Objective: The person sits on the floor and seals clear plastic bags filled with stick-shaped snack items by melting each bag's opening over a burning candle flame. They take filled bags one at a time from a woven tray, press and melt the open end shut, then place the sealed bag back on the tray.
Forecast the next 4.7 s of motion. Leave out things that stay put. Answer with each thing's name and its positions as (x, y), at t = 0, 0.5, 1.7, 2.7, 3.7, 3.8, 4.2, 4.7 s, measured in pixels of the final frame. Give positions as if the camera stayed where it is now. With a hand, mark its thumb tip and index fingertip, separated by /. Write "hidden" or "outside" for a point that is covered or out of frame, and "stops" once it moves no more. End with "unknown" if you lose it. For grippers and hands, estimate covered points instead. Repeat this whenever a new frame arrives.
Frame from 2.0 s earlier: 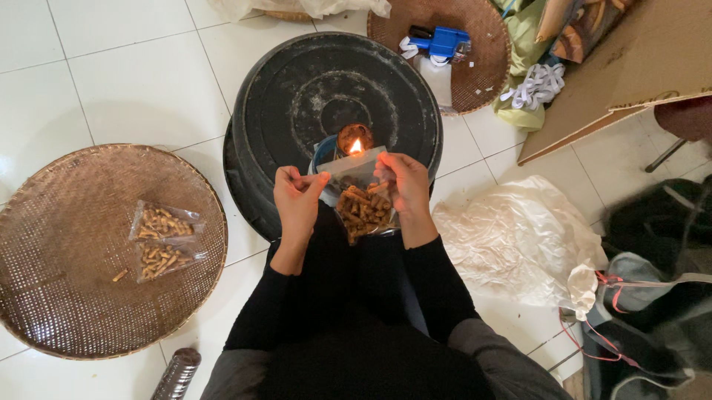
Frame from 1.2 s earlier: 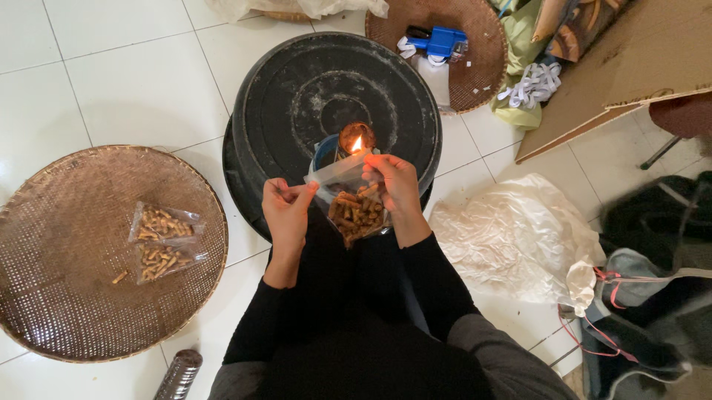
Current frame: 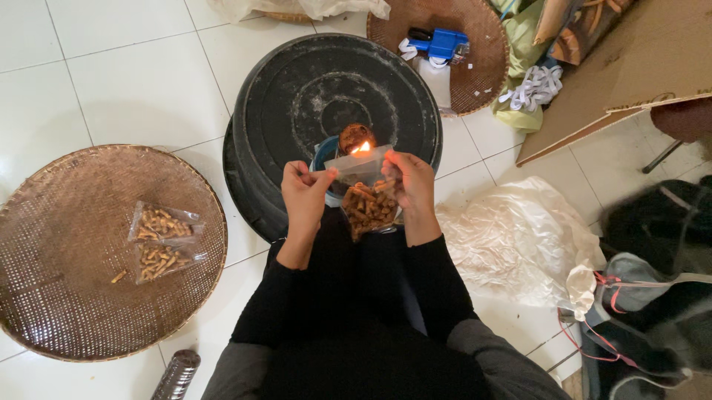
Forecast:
clear plastic bag of snack sticks: (366, 196) (385, 194) (353, 257) hidden (81, 258) stops
clear plastic bag of snack sticks: (166, 261) (166, 261) (166, 261) (166, 261) (282, 234) (328, 235) (383, 236) (366, 222)
left hand: (330, 169)/(307, 171) (352, 161)/(326, 163) (331, 215)/(343, 212) (98, 252)/(86, 273) (253, 232)/(267, 236) (298, 223)/(315, 231) (350, 231)/(366, 197) (346, 212)/(366, 189)
right hand: (394, 154)/(392, 157) (412, 153)/(410, 156) (378, 204)/(360, 211) (401, 179)/(366, 177) (344, 219)/(335, 203) (363, 214)/(336, 198) (399, 199)/(372, 199) (387, 212)/(378, 187)

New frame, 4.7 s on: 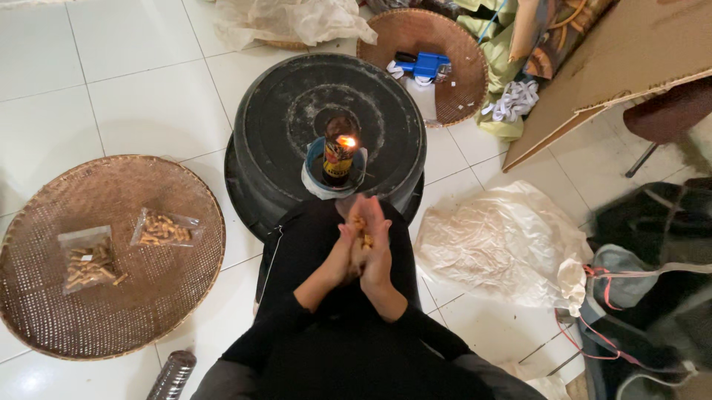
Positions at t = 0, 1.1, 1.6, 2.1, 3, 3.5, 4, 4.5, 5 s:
clear plastic bag of snack sticks: (360, 228) (361, 246) (360, 243) (362, 233) (360, 234) (359, 235) (363, 239) (361, 244) (358, 232)
left hand: (343, 224)/(362, 203) (350, 224)/(342, 208) (334, 214)/(323, 213) (346, 216)/(344, 193) (355, 197)/(352, 196) (352, 201)/(351, 202) (344, 206)/(344, 208) (355, 229)/(350, 222) (351, 201)/(354, 206)
right hand: (383, 223)/(374, 201) (390, 209)/(379, 206) (392, 211)/(393, 201) (387, 212)/(386, 190) (378, 199)/(373, 197) (363, 199)/(361, 201) (368, 203)/(367, 205) (359, 216)/(361, 217) (380, 189)/(378, 191)

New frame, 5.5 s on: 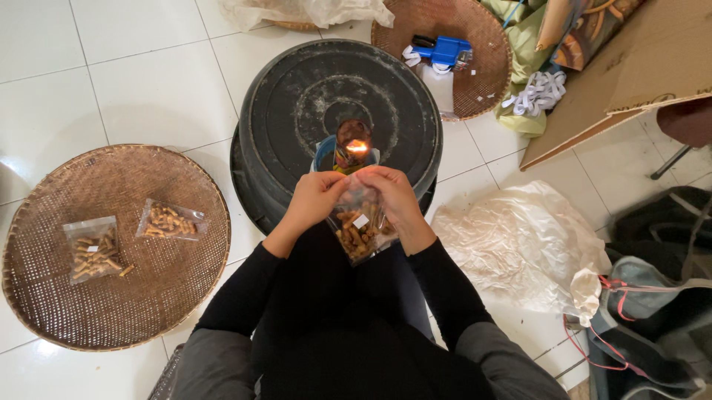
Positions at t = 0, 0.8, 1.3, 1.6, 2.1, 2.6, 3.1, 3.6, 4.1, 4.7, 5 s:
clear plastic bag of snack sticks: (360, 219) (357, 216) (355, 218) (356, 215) (357, 215) (358, 212) (360, 213) (362, 209) stops
left hand: (347, 181)/(348, 184) (335, 182)/(342, 191) (333, 183)/(340, 191) (332, 181)/(341, 188) (331, 180)/(340, 187) (334, 179)/(338, 184) (334, 181)/(339, 184) (337, 178)/(340, 180) (336, 177)/(340, 178) (334, 174)/(338, 179) (329, 177)/(330, 180)
right hand: (366, 175)/(360, 176) (370, 171)/(366, 176) (368, 170)/(363, 175) (369, 168)/(365, 173) (370, 167)/(366, 173) (374, 166)/(368, 170) (376, 166)/(369, 169) (379, 163)/(373, 166) (384, 159)/(378, 164) (383, 157)/(378, 164) (377, 161)/(372, 164)

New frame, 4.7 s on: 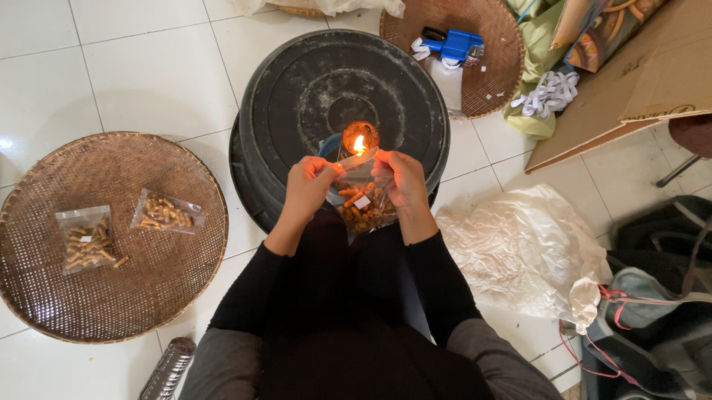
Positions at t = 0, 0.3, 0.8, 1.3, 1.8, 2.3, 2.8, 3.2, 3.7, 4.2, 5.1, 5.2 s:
clear plastic bag of snack sticks: (364, 197) (359, 198) (353, 201) (360, 195) (363, 194) (365, 193) (369, 190) (373, 188) (376, 186) (380, 186) (387, 185) (390, 184)
left hand: (335, 167)/(339, 172) (330, 170)/(331, 173) (323, 170)/(323, 175) (333, 165)/(332, 169) (336, 164)/(336, 169) (339, 168)/(338, 167) (342, 166)/(341, 167) (344, 164)/(349, 167) (346, 162)/(355, 165) (350, 162)/(357, 166) (360, 161)/(366, 167) (362, 162)/(366, 167)
right hand: (385, 151)/(380, 158) (379, 155)/(374, 158) (373, 157)/(368, 160) (382, 155)/(377, 158) (385, 152)/(380, 157) (389, 151)/(385, 156) (393, 149)/(389, 155) (397, 148)/(394, 153) (401, 145)/(399, 151) (406, 146)/(403, 149) (416, 145)/(413, 148) (419, 146)/(417, 149)

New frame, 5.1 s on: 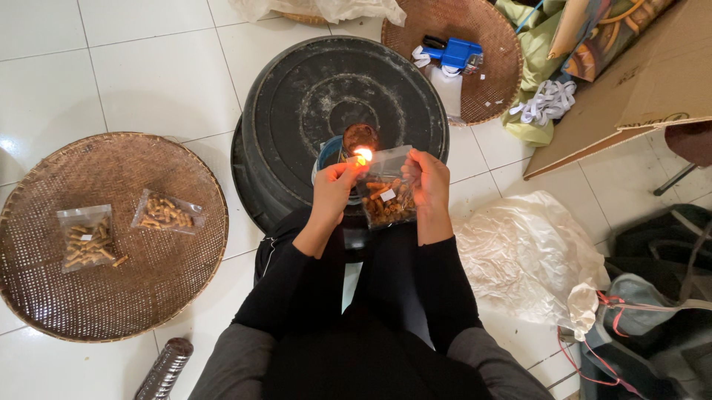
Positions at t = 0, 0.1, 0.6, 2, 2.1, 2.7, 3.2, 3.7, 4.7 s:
clear plastic bag of snack sticks: (387, 190) (389, 190) (392, 188) (386, 184) (383, 183) (366, 188) (355, 194) (368, 184) (392, 183)
left hand: (360, 166)/(366, 172) (362, 167)/(366, 172) (365, 164)/(370, 166) (354, 162)/(363, 165) (351, 163)/(360, 166) (331, 173)/(339, 174) (315, 187)/(320, 186) (333, 168)/(340, 171) (365, 158)/(372, 164)
right hand: (416, 152)/(413, 154) (419, 152)/(416, 155) (425, 152)/(421, 155) (416, 146)/(415, 150) (413, 146)/(411, 150) (391, 146)/(387, 153) (370, 150)/(370, 155) (393, 144)/(390, 150) (426, 148)/(423, 151)

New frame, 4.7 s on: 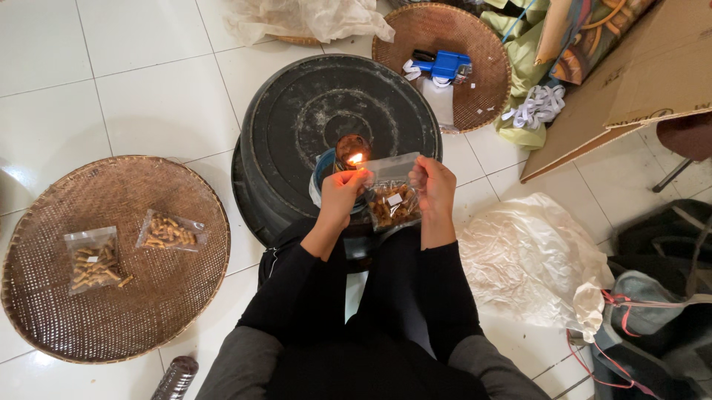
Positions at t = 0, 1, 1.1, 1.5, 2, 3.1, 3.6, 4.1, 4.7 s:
clear plastic bag of snack sticks: (392, 193) (360, 203) (359, 204) (360, 243) (351, 289) (316, 273) (277, 237) (118, 244) (118, 244)
left hand: (364, 170)/(371, 176) (324, 195)/(330, 195) (322, 196)/(328, 196) (326, 228)/(334, 226) (346, 247)/(349, 238) (266, 263)/(284, 248) (251, 254)/(271, 243) (186, 282)/(169, 272) (162, 301)/(159, 304)
right hand: (423, 158)/(421, 161) (379, 161)/(377, 164) (376, 161)/(374, 164) (396, 209)/(392, 215) (373, 248)/(365, 241) (317, 228)/(310, 242) (273, 255)/(267, 252) (301, 267)/(297, 265) (308, 286)/(307, 289)

